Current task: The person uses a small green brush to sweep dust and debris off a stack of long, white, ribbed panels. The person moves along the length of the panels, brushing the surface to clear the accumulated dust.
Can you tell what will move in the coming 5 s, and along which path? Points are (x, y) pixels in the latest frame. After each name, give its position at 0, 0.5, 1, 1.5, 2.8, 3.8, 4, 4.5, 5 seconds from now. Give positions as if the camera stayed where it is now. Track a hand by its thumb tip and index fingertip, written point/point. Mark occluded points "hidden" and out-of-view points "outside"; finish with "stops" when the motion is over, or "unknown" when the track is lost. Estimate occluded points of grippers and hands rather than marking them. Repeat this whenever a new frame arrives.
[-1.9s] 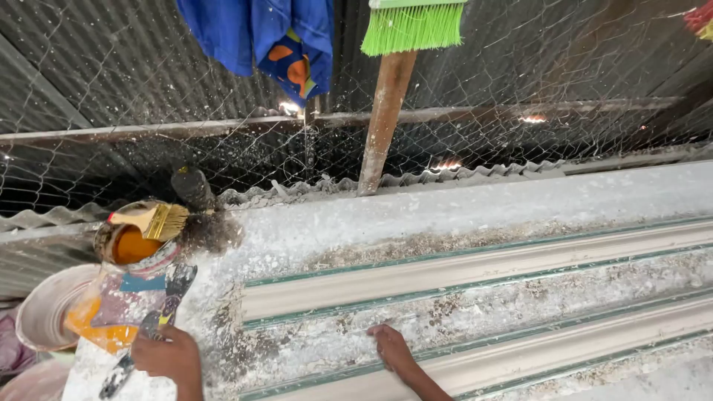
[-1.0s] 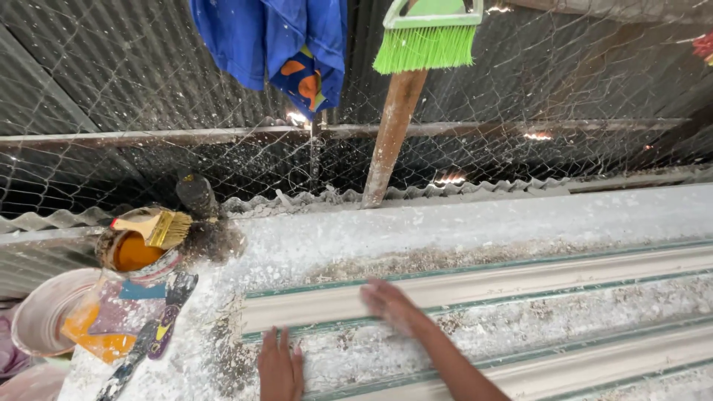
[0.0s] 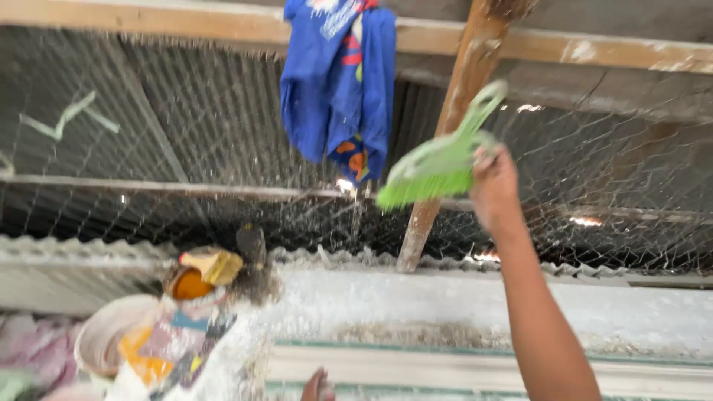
small green hand brush: (440, 165) outside (185, 377) (251, 373) (293, 287) (386, 270) (293, 268) (313, 308) (381, 285)
left hand: (320, 370)/(321, 364) outside (206, 390)/(185, 372) (255, 373)/(233, 353) (281, 294)/(274, 300) (378, 282)/(380, 279) (292, 271)/(297, 272) (319, 305)/(323, 315) (395, 293)/(383, 281)
right hand: (481, 151)/(478, 159) outside/(370, 399) (401, 377)/(396, 363) (400, 372)/(402, 356) (399, 321)/(399, 310) (402, 323)/(404, 311) (400, 323)/(402, 310) (405, 330)/(404, 316) (470, 320)/(469, 307)

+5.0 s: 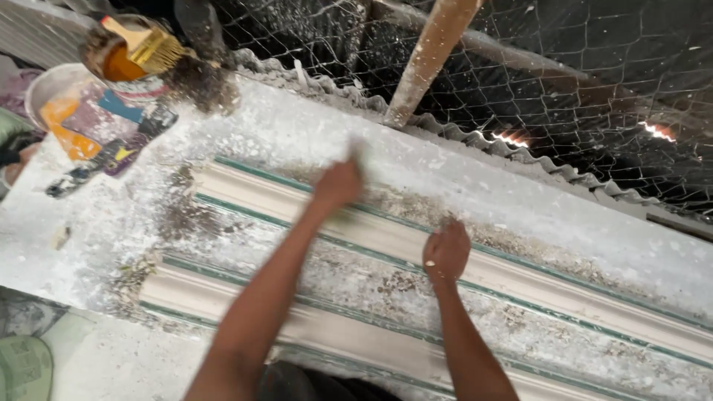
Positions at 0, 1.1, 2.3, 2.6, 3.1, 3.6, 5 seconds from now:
small green hand brush: (354, 167) (493, 217) (303, 258) (384, 304) (287, 344) (129, 240) outside
left hand: (361, 179)/(356, 163) (480, 224)/(492, 203) (325, 270)/(309, 257) (379, 298)/(370, 265) (275, 342)/(256, 314) (114, 263)/(124, 237) outside
right hand: (441, 235)/(447, 222) (442, 249)/(452, 237) (435, 299)/(431, 290) (437, 300)/(442, 282) (390, 317)/(393, 296) (341, 315)/(347, 293) (326, 305)/(337, 284)

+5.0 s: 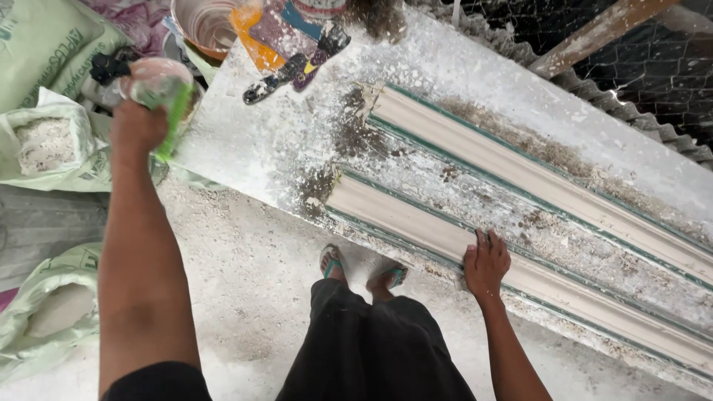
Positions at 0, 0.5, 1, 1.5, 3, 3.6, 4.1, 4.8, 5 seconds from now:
small green hand brush: (167, 111) (274, 185) (371, 268) (455, 316) (450, 323) (377, 225) (453, 222) (473, 223) (503, 284)
left hand: (168, 112)/(155, 100) (259, 185)/(231, 160) (369, 269)/(351, 245) (456, 314)/(435, 303) (455, 327)/(421, 299) (384, 226)/(356, 198) (447, 216)/(436, 192) (468, 223)/(454, 200) (501, 281)/(501, 291)
right hand: (472, 248)/(478, 231) (468, 253)/(474, 236) (478, 263)/(479, 245) (507, 322)/(490, 328) (443, 280)/(423, 290) (438, 315)/(435, 318) (476, 329)/(472, 331) (579, 307)/(582, 291) (577, 314)/(577, 293)

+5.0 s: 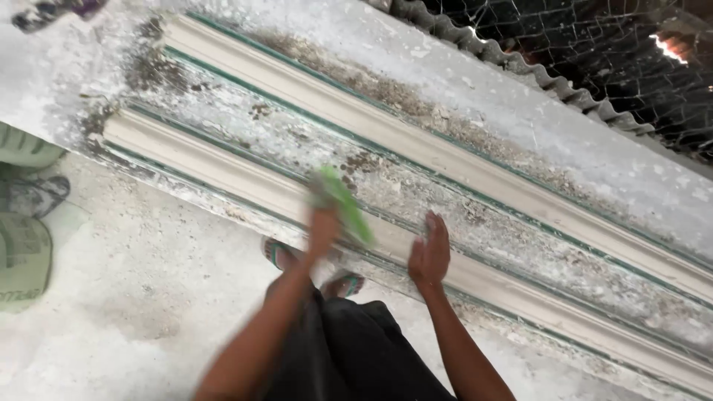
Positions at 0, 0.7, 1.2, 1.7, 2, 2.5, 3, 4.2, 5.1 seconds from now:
small green hand brush: (339, 205) (373, 252) (360, 245) (197, 106) (272, 125) (214, 47) (366, 107) (437, 121) (422, 47)
left hand: (333, 200)/(340, 214) (374, 279)/(370, 251) (364, 271)/(358, 231) (183, 90)/(156, 71) (270, 127)/(268, 138) (216, 45)/(198, 42) (377, 92)/(369, 67) (439, 105)/(432, 81) (417, 49)/(409, 37)
right hand: (418, 237)/(424, 217) (431, 237)/(431, 217) (424, 231)/(425, 215) (424, 223)/(438, 208) (405, 201)/(411, 189) (406, 190)/(428, 182) (400, 189)/(421, 180) (394, 198)/(419, 187) (517, 156)/(531, 147)

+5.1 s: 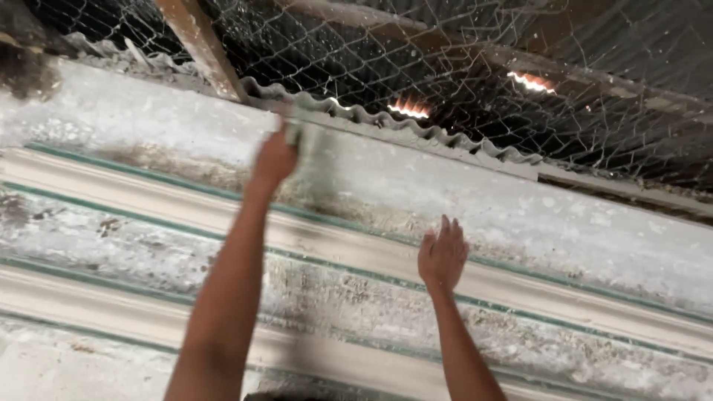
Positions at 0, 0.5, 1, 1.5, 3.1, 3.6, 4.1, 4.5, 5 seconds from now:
small green hand brush: (306, 145) (461, 200) (348, 247) (156, 249) (280, 313) (336, 379) outside (63, 388) outside
left hand: (299, 150)/(292, 137) (456, 212)/(453, 169) (344, 236)/(344, 242) (178, 255)/(152, 238) (264, 328)/(253, 295) (325, 368)/(319, 326) (275, 383)/(281, 359) (59, 383)/(19, 368) outside
right hand: (432, 234)/(447, 218) (439, 237)/(450, 222) (439, 235)/(449, 224) (484, 317)/(474, 332) (423, 337)/(429, 315) (432, 347)/(431, 330) (429, 340)/(433, 323) (425, 351)/(436, 333) (427, 374)/(429, 350)

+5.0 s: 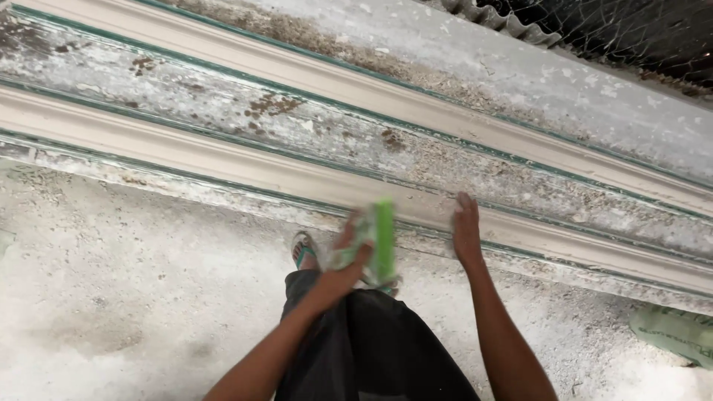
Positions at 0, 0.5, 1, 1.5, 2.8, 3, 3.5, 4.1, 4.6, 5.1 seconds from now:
small green hand brush: (372, 243) (408, 242) (354, 241) (355, 248) (380, 160) (329, 164) (407, 134) (479, 135) (428, 108) (363, 20)
left hand: (366, 241)/(355, 207) (418, 261)/(402, 231) (353, 264)/(344, 248) (368, 240)/(328, 238) (373, 149)/(340, 135) (331, 168)/(321, 179) (405, 129)/(382, 109) (476, 129)/(477, 99) (430, 125)/(413, 98) (365, 31)/outside
right hand: (456, 209)/(457, 193) (482, 271)/(464, 266) (500, 276)/(476, 273) (509, 277)/(490, 272) (509, 190)/(516, 180) (507, 185)/(512, 175) (507, 184)/(508, 176) (504, 182)/(504, 176) (500, 180)/(502, 175) (497, 183)/(499, 176)

